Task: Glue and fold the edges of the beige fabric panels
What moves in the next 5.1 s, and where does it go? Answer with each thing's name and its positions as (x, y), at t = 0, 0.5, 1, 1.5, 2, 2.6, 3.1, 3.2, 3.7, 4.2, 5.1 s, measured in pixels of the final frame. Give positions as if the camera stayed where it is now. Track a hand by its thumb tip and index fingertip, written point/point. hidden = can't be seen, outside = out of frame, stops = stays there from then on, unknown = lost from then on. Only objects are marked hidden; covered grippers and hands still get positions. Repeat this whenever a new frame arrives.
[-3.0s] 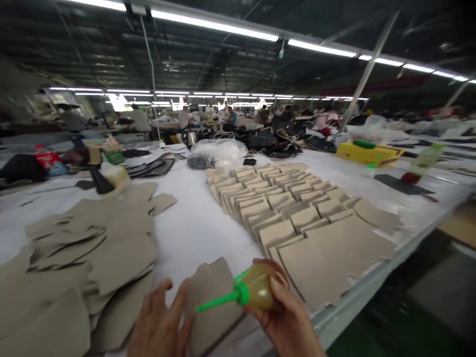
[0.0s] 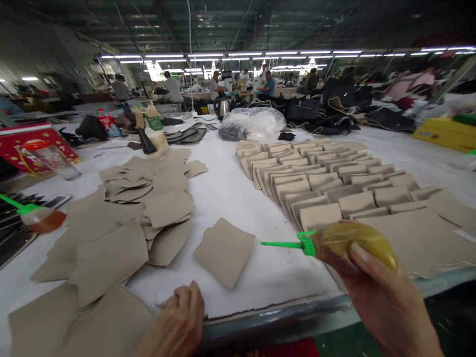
glue bottle with green nozzle: (348, 248) (350, 252) (333, 252) (308, 247) (294, 247) (297, 249) (300, 251) (300, 248) (291, 266) (289, 268) (291, 273)
beige fabric panel: (225, 252) (225, 245) (225, 242) (226, 239) (222, 237) (223, 238) (223, 238) (222, 239) (223, 242) stops
left hand: (183, 313)/(199, 294) (235, 265)/(237, 254) (241, 265)/(243, 254) (234, 247)/(249, 241) (236, 249)/(246, 246) (239, 252)/(247, 241) (240, 252)/(248, 243) (240, 252)/(248, 243) (239, 252)/(247, 241) (240, 252)/(248, 240) (242, 255)/(247, 238)
right hand: (349, 240)/(346, 222) (356, 245)/(345, 228) (332, 248)/(334, 231) (302, 249)/(316, 227) (285, 247)/(297, 226) (289, 251)/(300, 229) (293, 252)/(305, 233) (294, 251)/(306, 233) (291, 262)/(298, 241) (287, 273)/(295, 249) (286, 281)/(293, 253)

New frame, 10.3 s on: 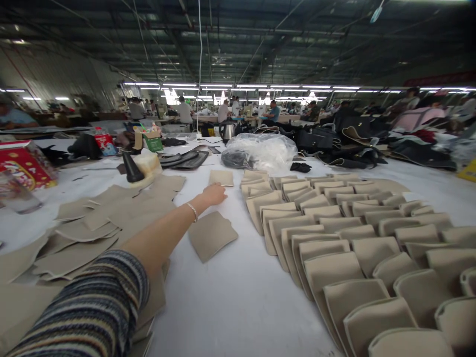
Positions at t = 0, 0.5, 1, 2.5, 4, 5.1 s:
beige fabric panel: (212, 235) (208, 226) (225, 330) outside outside outside
left hand: (227, 198)/(226, 192) (213, 242)/(221, 222) outside/(201, 322) outside outside outside

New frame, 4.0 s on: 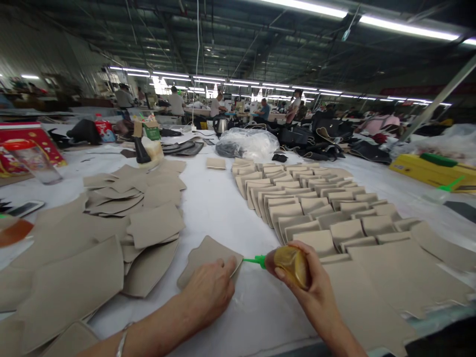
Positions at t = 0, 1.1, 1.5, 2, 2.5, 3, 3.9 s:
glue bottle with green nozzle: (286, 265) (281, 280) (281, 290) (283, 295) (284, 293) (284, 288) (290, 274)
left hand: (226, 280)/(235, 268) (227, 285)/(233, 268) (228, 289)/(232, 267) (229, 290)/(234, 271) (229, 292)/(234, 271) (229, 287)/(234, 269) (229, 286)/(234, 268)
right hand: (281, 266)/(292, 247) (278, 279)/(284, 255) (280, 292)/(284, 265) (281, 298)/(285, 267) (281, 300)/(285, 269) (281, 296)/(287, 268) (283, 278)/(292, 257)

